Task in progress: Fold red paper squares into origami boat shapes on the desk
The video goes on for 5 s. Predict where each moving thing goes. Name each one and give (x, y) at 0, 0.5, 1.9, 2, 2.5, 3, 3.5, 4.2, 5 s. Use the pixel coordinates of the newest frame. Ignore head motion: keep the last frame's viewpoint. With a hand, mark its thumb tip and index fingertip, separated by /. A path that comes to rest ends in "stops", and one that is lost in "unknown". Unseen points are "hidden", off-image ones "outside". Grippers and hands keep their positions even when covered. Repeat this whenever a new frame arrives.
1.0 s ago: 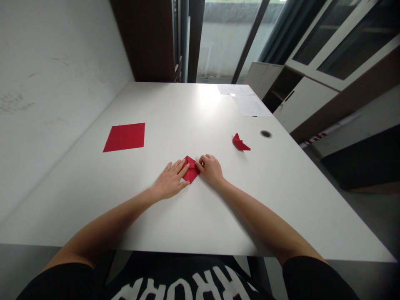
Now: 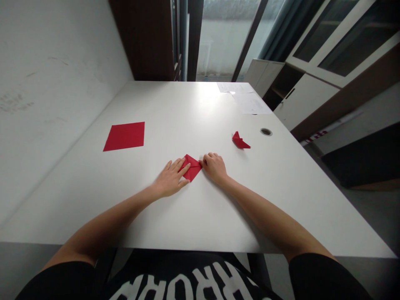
right hand: (201, 161)/(204, 163) (198, 174)/(191, 166) (198, 176)/(190, 166) (198, 177)/(190, 166) (193, 177)/(186, 167) (206, 175)/(198, 166) (196, 177)/(191, 164) (195, 176)/(190, 164) (190, 175)/(186, 165)

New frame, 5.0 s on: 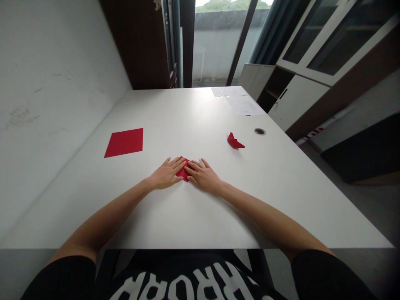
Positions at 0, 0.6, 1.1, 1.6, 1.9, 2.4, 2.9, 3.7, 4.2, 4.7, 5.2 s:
partly folded red origami paper: (184, 169) (185, 169) (188, 165) (186, 164) (187, 157) (191, 153) (194, 152) (187, 165) stops
left hand: (183, 178)/(187, 162) (183, 162)/(185, 162) (184, 165)/(181, 159) (184, 158)/(184, 157) (184, 152)/(180, 149) (179, 148)/(181, 144) (185, 151)/(185, 153) (178, 166)/(180, 166) (182, 170)/(180, 172) (182, 166)/(178, 171) (181, 166)/(178, 170)
right hand: (188, 176)/(184, 167) (201, 172)/(197, 165) (199, 173)/(197, 166) (200, 167)/(200, 158) (198, 156)/(195, 159) (196, 153)/(195, 157) (199, 150)/(199, 151) (193, 170)/(190, 168) (198, 169)/(196, 170) (195, 162)/(197, 165) (196, 162)/(197, 164)

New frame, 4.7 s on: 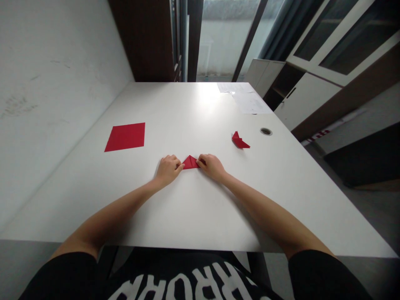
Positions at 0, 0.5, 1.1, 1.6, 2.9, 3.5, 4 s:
left hand: (184, 164)/(180, 169) (183, 164)/(179, 168) (182, 162)/(179, 168) (182, 162)/(178, 167) (190, 181)/(194, 166) stops

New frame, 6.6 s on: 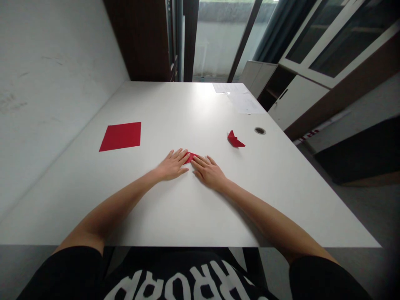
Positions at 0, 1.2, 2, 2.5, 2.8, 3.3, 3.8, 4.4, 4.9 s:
right hand: (195, 172)/(191, 161) (201, 167)/(198, 156) (198, 169)/(191, 160) (193, 166)/(189, 159) (190, 160)/(187, 154) (191, 163)/(188, 157) (192, 164)/(188, 158) (193, 167)/(189, 160) (195, 170)/(189, 162)

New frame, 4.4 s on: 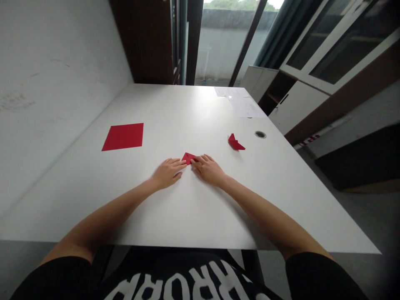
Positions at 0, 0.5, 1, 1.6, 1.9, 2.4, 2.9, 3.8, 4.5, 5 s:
left hand: (181, 173)/(189, 167) (187, 168)/(192, 160) (187, 168)/(193, 159) (192, 164)/(193, 157) (190, 158)/(191, 159) (187, 153)/(191, 150) (188, 155)/(192, 150) (185, 153)/(190, 147) (187, 157)/(191, 145) (187, 155)/(186, 149)
right hand: (193, 168)/(190, 161) (195, 172)/(190, 163) (197, 170)/(191, 163) (209, 162)/(206, 157) (205, 162)/(203, 158) (192, 155)/(193, 157) (195, 156)/(196, 157) (195, 156)/(194, 156) (199, 154)/(195, 151) (199, 157)/(193, 156)

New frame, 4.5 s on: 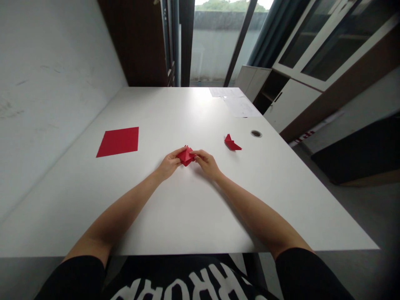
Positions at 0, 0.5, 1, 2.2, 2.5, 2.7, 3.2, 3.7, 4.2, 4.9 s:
partly folded red origami paper: (186, 156) (186, 158) (186, 158) (196, 162) (194, 167) (194, 167) (193, 169) (196, 160) (190, 159) (190, 160)
left hand: (183, 161)/(187, 148) (183, 158)/(182, 153) (184, 155)/(184, 148) (189, 159)/(188, 160) (189, 160)/(187, 162) (189, 160)/(186, 163) (188, 160)/(186, 162) (190, 165)/(189, 154) (183, 159)/(188, 154) (186, 158)/(188, 153)
right hand: (195, 157)/(191, 154) (195, 160)/(190, 159) (194, 161)/(192, 153) (192, 162)/(195, 162) (196, 165)/(196, 160) (198, 166)/(195, 158) (197, 166)/(192, 164) (201, 158)/(199, 156) (195, 160)/(193, 155) (196, 156)/(196, 155)

